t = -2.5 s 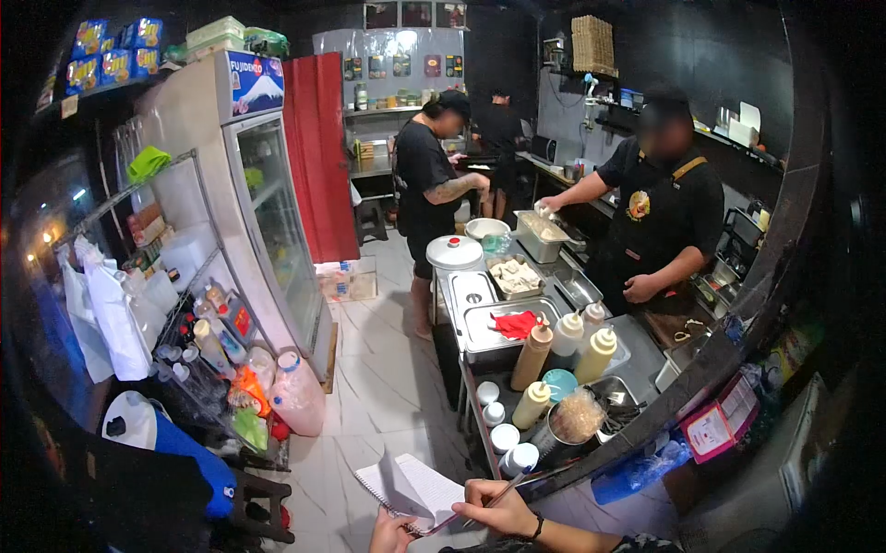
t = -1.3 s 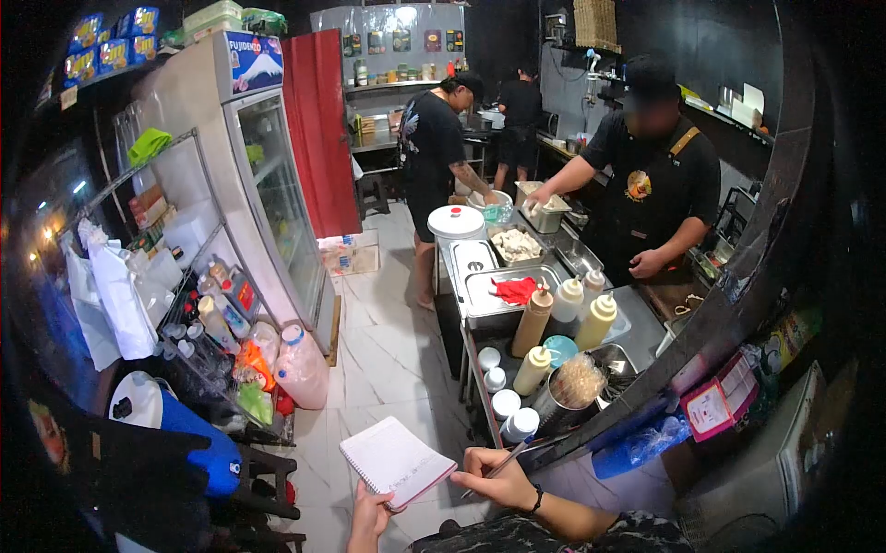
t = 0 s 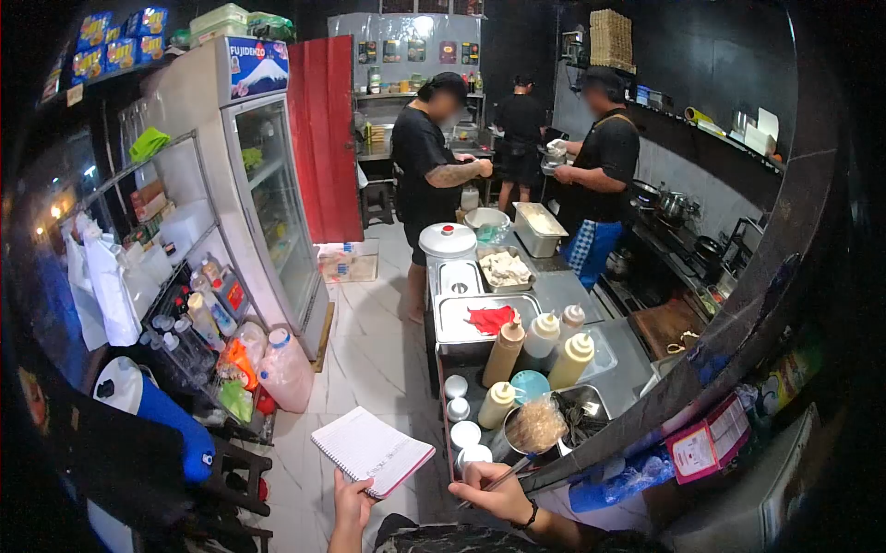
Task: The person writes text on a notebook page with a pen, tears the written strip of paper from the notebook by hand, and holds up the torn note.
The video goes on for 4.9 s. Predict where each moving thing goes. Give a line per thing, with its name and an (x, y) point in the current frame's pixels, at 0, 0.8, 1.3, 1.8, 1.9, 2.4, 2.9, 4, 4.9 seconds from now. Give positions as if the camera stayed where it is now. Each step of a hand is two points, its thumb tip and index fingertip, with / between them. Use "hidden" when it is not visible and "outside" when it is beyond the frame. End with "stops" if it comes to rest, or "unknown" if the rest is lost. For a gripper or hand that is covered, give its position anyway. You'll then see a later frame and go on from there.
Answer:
spiral lined notebook: (371, 451) (354, 385) (341, 377) (339, 377) (344, 381) (348, 384) (346, 378) hidden (353, 427)
ballpoint pen: (500, 480) (404, 415) (368, 390) (369, 393) (370, 392) (374, 403) (366, 403) (378, 376) (390, 411)
left hand: (370, 482)/(352, 458) (339, 403)/(337, 384) (324, 390)/(326, 375) (323, 391)/(327, 377) (325, 392)/(332, 382) (332, 398)/(333, 383) (330, 394)/(330, 378) (289, 469)/(292, 461) (337, 442)/(338, 421)
right hand: (453, 487)/(482, 491) (370, 403)/(390, 419) (337, 376)/(354, 392) (336, 380)/(352, 397) (337, 381)/(353, 398) (343, 389)/(359, 405) (336, 388)/(353, 404) (346, 363)/(362, 378) (359, 395)/(375, 411)

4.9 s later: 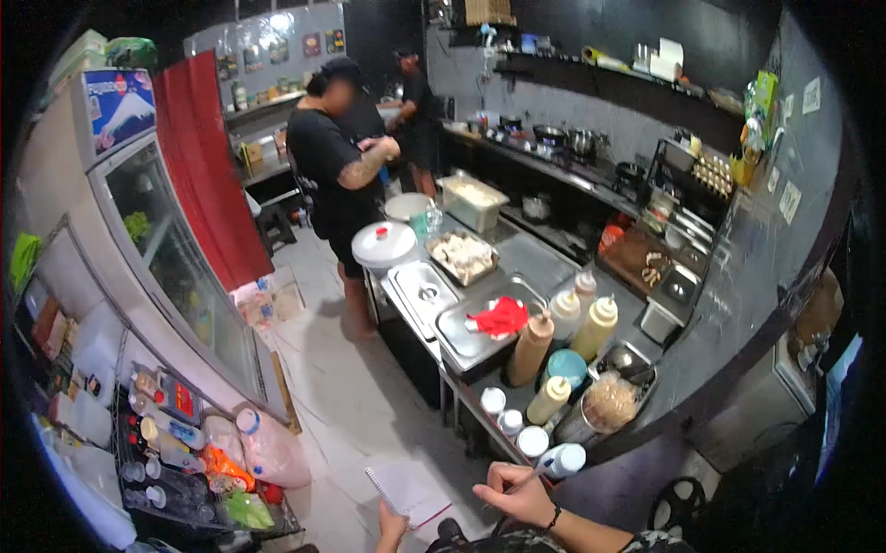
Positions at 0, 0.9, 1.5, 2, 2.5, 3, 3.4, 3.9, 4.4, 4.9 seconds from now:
spiral lined notebook: (408, 492) (520, 520) (710, 462) (721, 428) (773, 336) (806, 237) (798, 226) stops
ballpoint pen: (523, 482) (696, 495) (759, 456) (784, 399) (801, 336) (808, 272) (827, 254) (818, 261) stops
left hand: (404, 516)/(389, 495) (551, 550)/outside (695, 518)/(700, 493) (684, 493)/(697, 467) (768, 403)/(780, 385) (791, 289)/(803, 252) (785, 291)/(802, 247) stops
right hand: (476, 490)/(504, 492) (669, 504)/(673, 509) (749, 466)/(743, 459) (751, 422)/(746, 419) (784, 342)/(785, 325) (806, 246)/(809, 230) (826, 262)/(831, 253) (813, 250)/(817, 253) stops

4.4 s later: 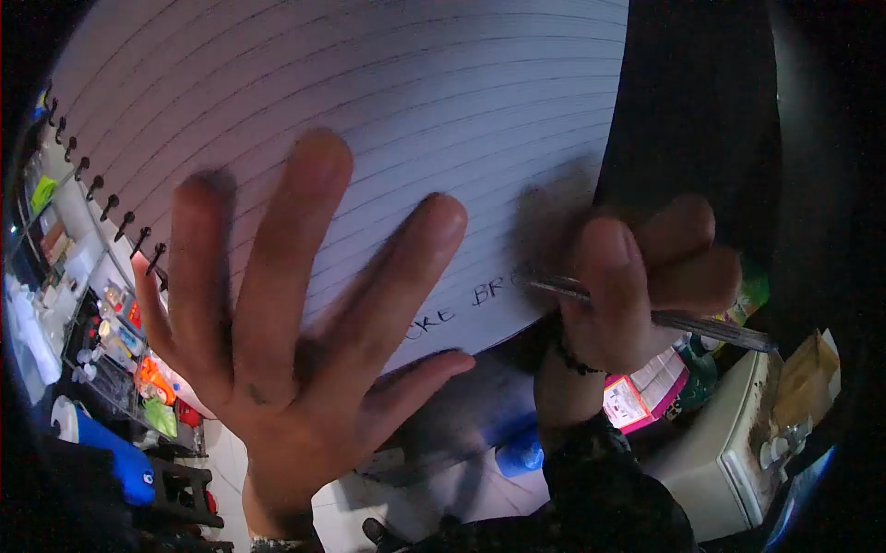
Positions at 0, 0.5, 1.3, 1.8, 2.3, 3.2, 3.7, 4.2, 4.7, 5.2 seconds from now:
spiral lined notebook: (360, 131) (356, 143) (354, 151) (356, 148) (360, 149) (349, 125) (350, 116) (355, 128) stops
ballpoint pen: (651, 314) (631, 311) (630, 312) (641, 319) (644, 316) (647, 316) (662, 314) (658, 319) stops
left hand: (459, 356)/(388, 207) (452, 358)/(388, 203) (438, 355)/(388, 196) (411, 340)/(375, 195) (415, 350)/(389, 206) (454, 361)/(390, 220) (457, 360)/(384, 220) (462, 363)/(384, 217) stops
right hand: (579, 240)/(658, 269) (552, 223)/(635, 275) (551, 218)/(631, 278) (553, 222)/(619, 286) (572, 223)/(641, 285) (559, 218)/(633, 282) (616, 218)/(658, 278) (573, 220)/(644, 281) (572, 217)/(636, 281) (563, 220)/(637, 288)

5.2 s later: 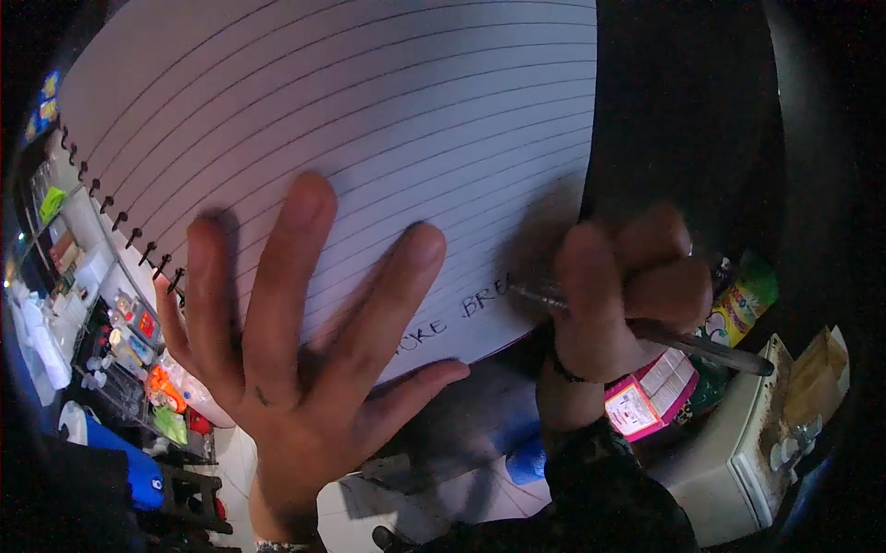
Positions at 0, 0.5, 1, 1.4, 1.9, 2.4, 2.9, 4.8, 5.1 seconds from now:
spiral lined notebook: (349, 152) (350, 150) (348, 144) (352, 145) (355, 142) (353, 166) hidden hidden (365, 170)
ballpoint pen: (640, 328) (645, 329) (644, 325) (651, 332) (655, 328) (644, 317) (652, 320) (653, 329) (668, 294)
right hand: (548, 237)/(622, 299) (561, 235)/(623, 298) (553, 237)/(624, 298) (554, 238)/(625, 299) (559, 252)/(630, 306) (568, 223)/(634, 284) (558, 226)/(625, 296) (565, 235)/(631, 305) (596, 256)/(653, 278)

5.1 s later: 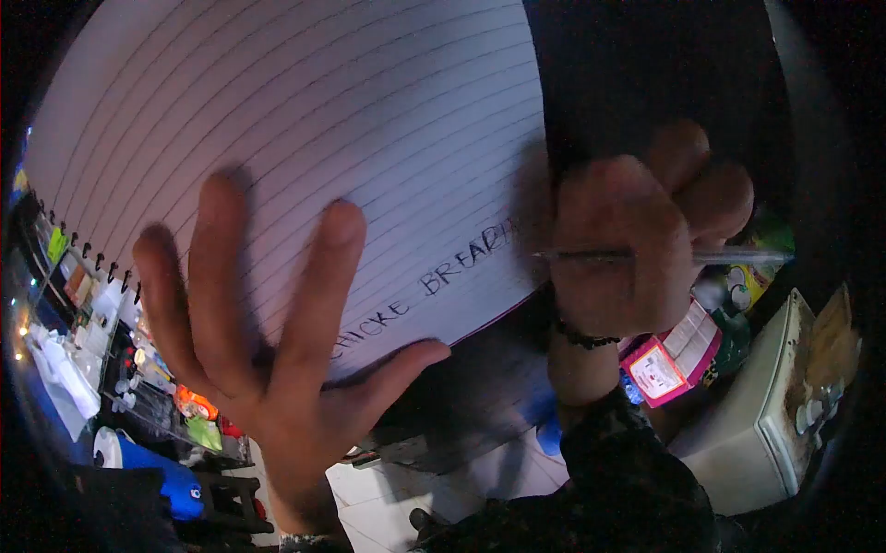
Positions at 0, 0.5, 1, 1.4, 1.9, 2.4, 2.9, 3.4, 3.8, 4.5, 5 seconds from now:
spiral lined notebook: (305, 159) (318, 168) (296, 221) (196, 456) hidden hidden outside hidden hidden hidden hidden
ballpoint pen: (662, 256) (683, 250) (755, 355) (490, 540) outside hidden hidden hidden hidden hidden hidden
left hand: (429, 357)/(311, 208) (393, 351)/(294, 215) (317, 373)/(208, 293) (174, 507)/(159, 471) unknown
right hand: (567, 216)/(643, 237) (631, 186)/(663, 189) (685, 292)/(702, 334) (397, 522)/(445, 539) outside unknown

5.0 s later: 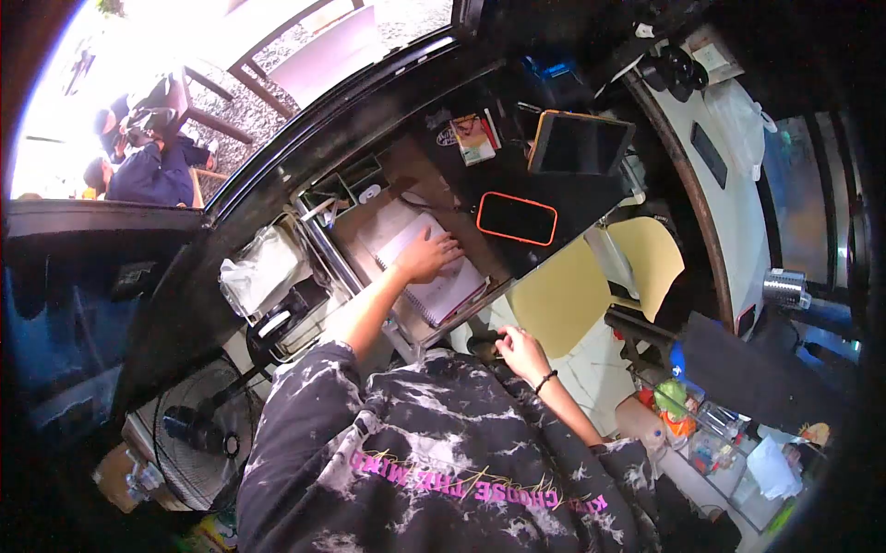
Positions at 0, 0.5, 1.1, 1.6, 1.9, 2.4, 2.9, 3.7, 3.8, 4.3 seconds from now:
spiral lined notebook: (431, 268) (429, 266) (430, 253) (578, 309) (731, 262) (749, 231) (727, 230) stops
ballpoint pen: hidden hidden hidden (715, 260) (749, 357) (765, 321) (760, 280) (755, 264) stops
left hand: (442, 272)/(461, 250) (424, 295)/(379, 286) (419, 296)/(404, 283) (564, 316)/(572, 267) (736, 271)/(743, 243) (751, 262)/(761, 251) (727, 266)/(735, 263) (735, 267)/(733, 262) stops
right hand: (499, 344)/(502, 334) (465, 296)/(464, 289) (324, 197)/(329, 198) (734, 267)/(722, 261) (752, 358)/(752, 362) (758, 305)/(764, 311) (748, 263)/(754, 271) (743, 250)/(750, 261) stops

